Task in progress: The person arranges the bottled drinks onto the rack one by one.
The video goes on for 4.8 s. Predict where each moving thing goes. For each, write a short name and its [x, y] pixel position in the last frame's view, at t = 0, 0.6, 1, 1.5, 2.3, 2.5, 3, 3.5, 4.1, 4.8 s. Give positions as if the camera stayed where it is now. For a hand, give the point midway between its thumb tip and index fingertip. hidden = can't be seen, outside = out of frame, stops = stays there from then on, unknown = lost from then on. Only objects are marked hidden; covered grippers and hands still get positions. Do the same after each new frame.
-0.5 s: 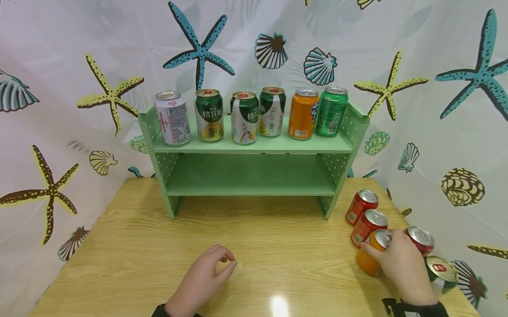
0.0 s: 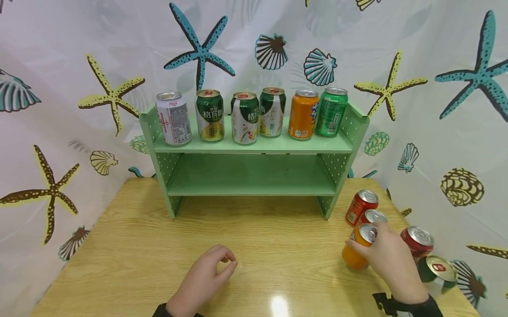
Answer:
small orange Fanta can: [359, 247] [326, 244] [306, 247] [290, 249] [261, 258] [256, 259] [248, 262] [248, 261] [247, 255] [219, 227]
left hand: [239, 258] [240, 259] [241, 260] [247, 259] [259, 256] [260, 257] [259, 258] [257, 258] [254, 251] [228, 221]
right hand: [355, 232] [321, 231] [302, 232] [283, 236] [257, 248] [252, 250] [244, 254] [243, 254] [253, 246] [287, 245]

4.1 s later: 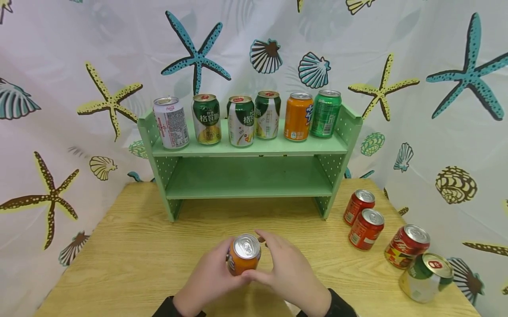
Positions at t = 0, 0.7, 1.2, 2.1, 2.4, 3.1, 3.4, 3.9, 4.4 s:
small orange Fanta can: [245, 255] [216, 228] [204, 216] [194, 192] [194, 186] [193, 181] [192, 179] stops
left hand: [251, 252] [226, 223] [214, 210] [204, 188] [203, 182] [202, 177] [201, 175] stops
right hand: [251, 247] [285, 246] [294, 251] [297, 252] stops

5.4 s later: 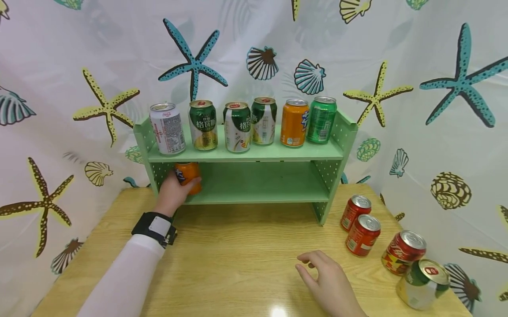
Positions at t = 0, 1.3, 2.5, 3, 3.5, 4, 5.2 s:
left hand: [195, 171] [193, 171] [199, 189] [211, 209] [214, 226] [221, 238] [233, 258]
right hand: [296, 257] [296, 258] [294, 259] [294, 260] [294, 260] [294, 261] [320, 242]

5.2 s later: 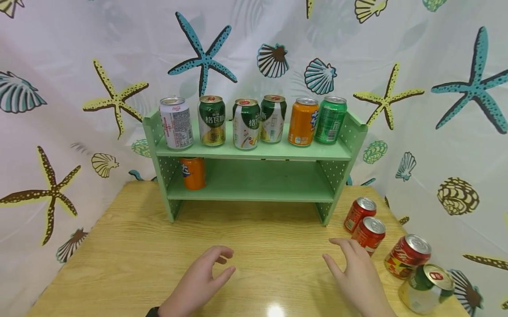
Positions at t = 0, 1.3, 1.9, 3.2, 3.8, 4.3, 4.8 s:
small red cola can: [368, 235] [365, 237] [364, 237] [350, 234] [331, 239] [312, 243] [292, 259]
right hand: [325, 243] [363, 223] [362, 224] [349, 220] [330, 225] [311, 229] [290, 244]

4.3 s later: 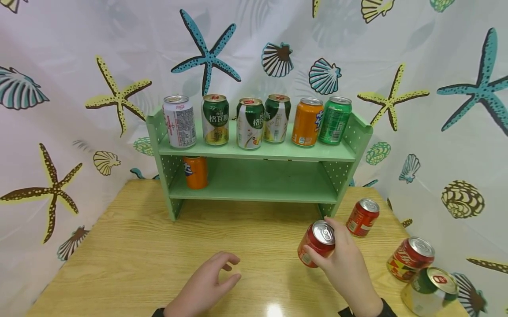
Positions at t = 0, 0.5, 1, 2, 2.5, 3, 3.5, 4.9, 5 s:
small red cola can: [316, 244] [295, 260] [279, 270] [253, 287] [254, 287] [254, 287] [250, 279] [233, 229] [233, 227]
left hand: [243, 263] [244, 263] [251, 268] [263, 282] [264, 285] [265, 284] [259, 277] [242, 229] [243, 227]
right hand: [314, 230] [293, 245] [274, 257] [247, 276] [248, 277] [250, 277] [258, 269] [272, 261] [272, 261]

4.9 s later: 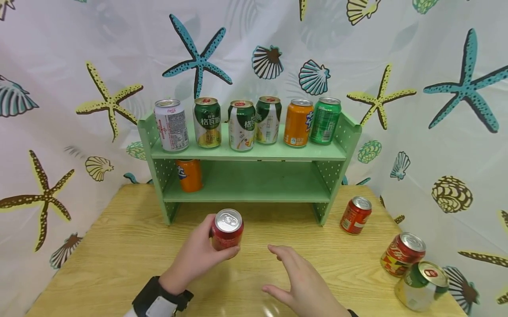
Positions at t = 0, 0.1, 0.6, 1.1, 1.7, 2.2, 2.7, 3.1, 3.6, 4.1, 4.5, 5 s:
small red cola can: [227, 231] [227, 228] [226, 215] [225, 201] [222, 189] [222, 182] [219, 180] [219, 180] [219, 178] stops
left hand: [236, 230] [237, 228] [235, 215] [234, 201] [230, 188] [230, 182] [227, 179] [226, 176] [225, 173] stops

